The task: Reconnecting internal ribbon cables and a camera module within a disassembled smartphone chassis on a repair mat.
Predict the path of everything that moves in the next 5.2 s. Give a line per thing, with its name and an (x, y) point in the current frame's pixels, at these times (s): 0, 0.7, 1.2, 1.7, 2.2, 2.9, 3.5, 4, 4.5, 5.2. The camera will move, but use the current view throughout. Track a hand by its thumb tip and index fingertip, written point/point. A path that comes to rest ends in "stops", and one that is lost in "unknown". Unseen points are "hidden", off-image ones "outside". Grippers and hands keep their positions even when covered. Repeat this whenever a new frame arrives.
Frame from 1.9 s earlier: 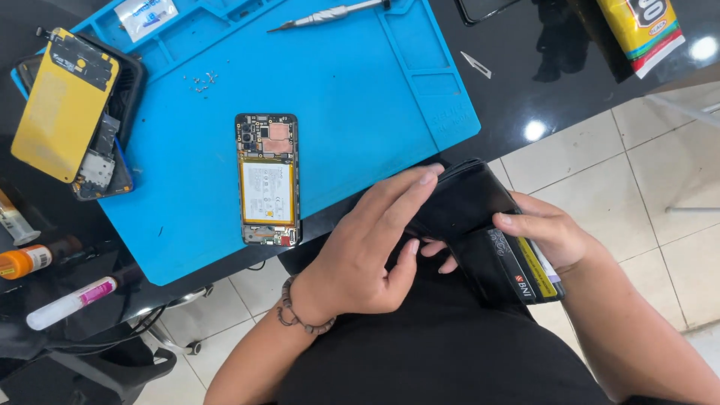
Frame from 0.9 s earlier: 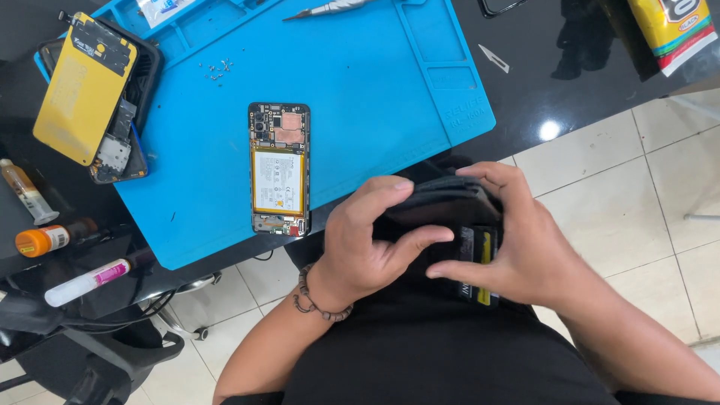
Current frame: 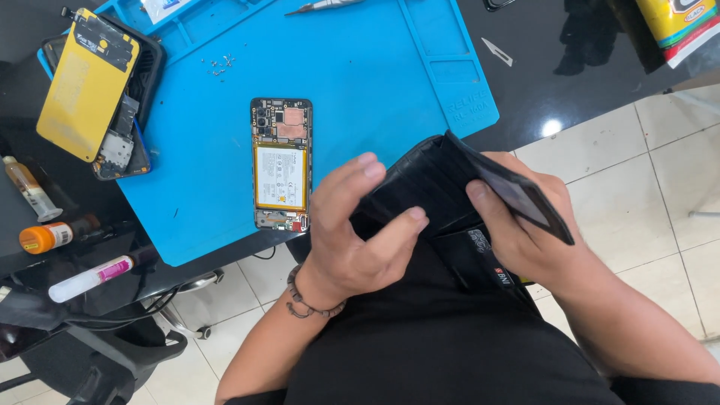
black leather wallet: (456, 211) (441, 226) (428, 240) (419, 248) (418, 251) (406, 237) (392, 230) (418, 189) (434, 209) (416, 284)
small black pry pick: hidden hidden hidden hidden hidden hidden hidden (315, 215) (324, 228) (247, 224)
left hand: (416, 212)/(411, 210) (395, 233)/(388, 230) (366, 244)/(369, 242) (347, 262)/(356, 245) (367, 270)/(357, 247) (368, 239)/(362, 239) (356, 229)/(362, 223) (317, 221)/(303, 224) (341, 247)/(347, 212) (335, 304)/(346, 293)
right hand: (476, 186)/(463, 167) (469, 209)/(442, 189) (451, 214)/(426, 194) (443, 221)/(421, 195) (442, 217)/(419, 194) (430, 220)/(413, 193) (441, 196)/(410, 188) (441, 176)/(425, 137) (441, 223)/(445, 204) (436, 317)/(447, 252)

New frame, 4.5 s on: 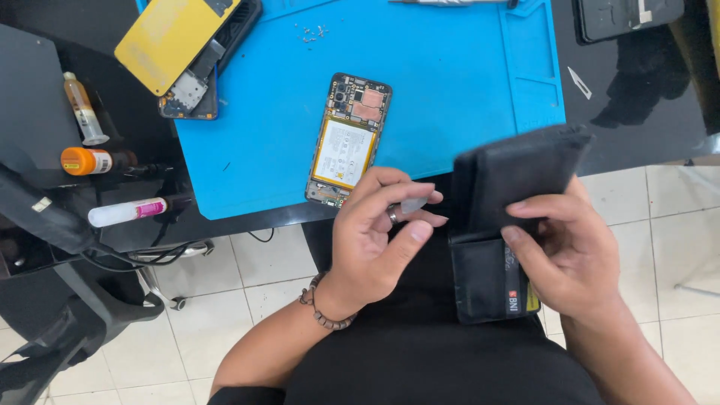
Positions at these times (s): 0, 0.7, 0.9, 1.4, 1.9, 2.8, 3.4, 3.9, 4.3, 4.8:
black leather wallet: (506, 214) (477, 281) (555, 287) (502, 338) hidden hidden hidden hidden hidden hidden
small black pry pick: (413, 205) (327, 187) (306, 182) (258, 172) (267, 178) (317, 181) (365, 183) (433, 117) (427, 125) (421, 102)
open smartphone chassis: (349, 142) (349, 142) (349, 142) (349, 142) (349, 142) (349, 142) (349, 142) (353, 136) (364, 143) (356, 106)
yellow-edged phone battery: (344, 154) (344, 154) (344, 154) (344, 154) (344, 154) (344, 154) (344, 154) (350, 148) (362, 156) (360, 125)
left hand: (429, 226)/(436, 195) (406, 282)/(415, 274) (321, 237)/(336, 229) (251, 178)/(253, 167) (262, 182)/(262, 175) (263, 181)/(267, 172) (353, 187)/(353, 183) (372, 152)/(306, 88) (382, 152)/(333, 101) (356, 88)/(351, 57)
right hand: (507, 229)/(521, 210) (477, 321)/(500, 260) (532, 304)/(542, 275) (495, 312)/(472, 318) (484, 281)/(454, 287) (501, 289)/(500, 296) (408, 209)/(415, 174) (450, 118)/(452, 114) (439, 121)/(440, 106) (431, 104)/(435, 87)

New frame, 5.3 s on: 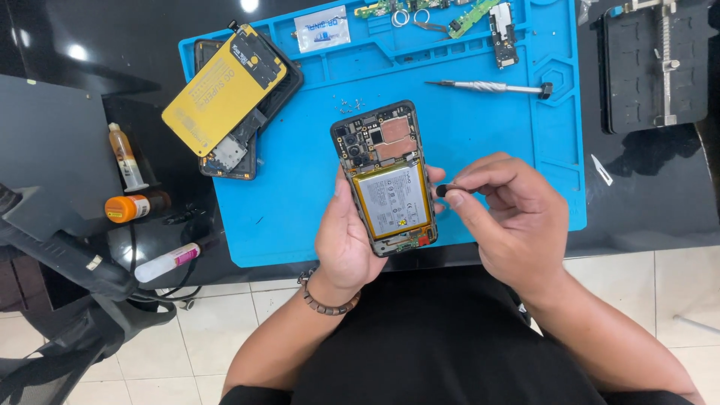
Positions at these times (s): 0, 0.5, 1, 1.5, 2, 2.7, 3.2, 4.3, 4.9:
small black pry pick: (443, 190) (450, 199) (447, 196) (446, 190) (438, 182) (436, 190) (430, 185) (380, 279) (471, 203)
open smartphone chassis: (385, 180) (387, 190) (390, 194) (402, 197) (394, 182) (388, 185) (388, 178) (353, 167) (350, 176)
yellow-edged phone battery: (391, 199) (399, 213) (404, 218) (418, 219) (405, 206) (397, 209) (394, 201) (355, 220) (453, 182)
left hand: (341, 182)/(392, 141) (357, 222)/(408, 158) (366, 229)/(409, 159) (392, 245)/(418, 171) (369, 208)/(408, 171) (355, 201)/(387, 203) (351, 182)/(392, 164) (337, 205)/(359, 149) (340, 192)/(341, 155)
right hand: (453, 191)/(462, 186) (460, 198)/(469, 190) (455, 196)/(466, 194) (450, 192)/(461, 198) (445, 190)/(447, 188) (439, 197)/(449, 196) (436, 189)/(442, 188) (389, 282)/(387, 280) (483, 198)/(492, 196)

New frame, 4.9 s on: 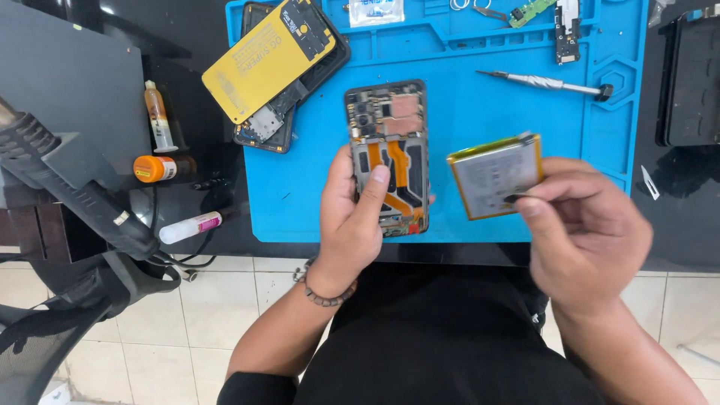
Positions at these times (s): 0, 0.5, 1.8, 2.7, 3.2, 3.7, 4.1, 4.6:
small black pry pick: (514, 199) (595, 181) (523, 159) (521, 161) (515, 161) (520, 159) stops
open smartphone chassis: (388, 159) (446, 187) (436, 187) (436, 187) (436, 187) (446, 184) (485, 94) (476, 140)
yellow-edged phone battery: (496, 177) (587, 153) (308, 160) (313, 180) stops
left hand: (382, 172)/(384, 136) (444, 187)/(451, 154) (295, 152)/(293, 135) (301, 173)/(286, 160) (411, 204)/(382, 163) (460, 217)/(439, 175) (507, 118)/(487, 80) (488, 143)/(484, 87)
right hand: (528, 195)/(538, 195) (621, 176)/(634, 180) (541, 154)/(534, 149) (540, 153)/(538, 149) (531, 152)/(530, 149) (547, 161)/(549, 141) (536, 69)/(564, 46) (501, 121)/(509, 114)

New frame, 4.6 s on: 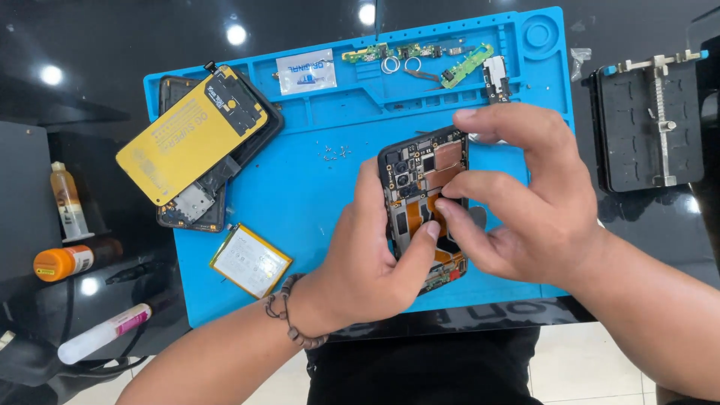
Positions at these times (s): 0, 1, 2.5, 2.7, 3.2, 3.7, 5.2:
open smartphone chassis: (425, 211) (421, 209) (416, 208) (417, 208) (418, 207) (423, 206) (444, 208)
left hand: (435, 224)/(423, 162) (430, 226)/(413, 157) (424, 215)/(417, 149) (424, 217)/(414, 153) (418, 219)/(414, 152) (418, 229)/(416, 152) (437, 246)/(434, 165)
right hand: (445, 198)/(453, 190) (438, 197)/(438, 189) (446, 202)/(442, 197) (442, 195)/(438, 199) (452, 198)/(443, 203) (448, 202)/(447, 191) (439, 199)/(448, 201)

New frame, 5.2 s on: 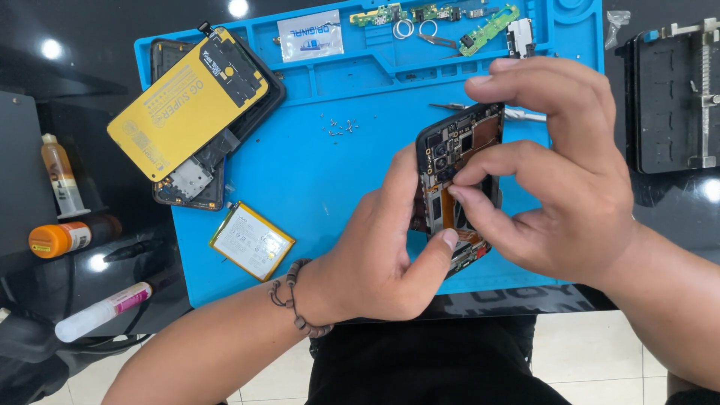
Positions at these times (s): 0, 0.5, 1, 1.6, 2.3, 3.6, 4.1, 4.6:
open smartphone chassis: (460, 187) (461, 186) (456, 187) (453, 186) (467, 178) (468, 170) stops
left hand: (454, 228)/(454, 137) (452, 225)/(453, 137) (444, 221)/(448, 130) (451, 219)/(458, 129) (446, 205)/(440, 125) (460, 222)/(452, 133) (462, 227)/(455, 137) (465, 233)/(452, 139)
right hand: (458, 175)/(468, 178) (457, 176)/(470, 180) (461, 196)/(467, 185) (460, 221)/(455, 195) (471, 226)/(460, 208) (463, 179)/(471, 179) (462, 178)/(467, 179) (463, 174)/(472, 183)

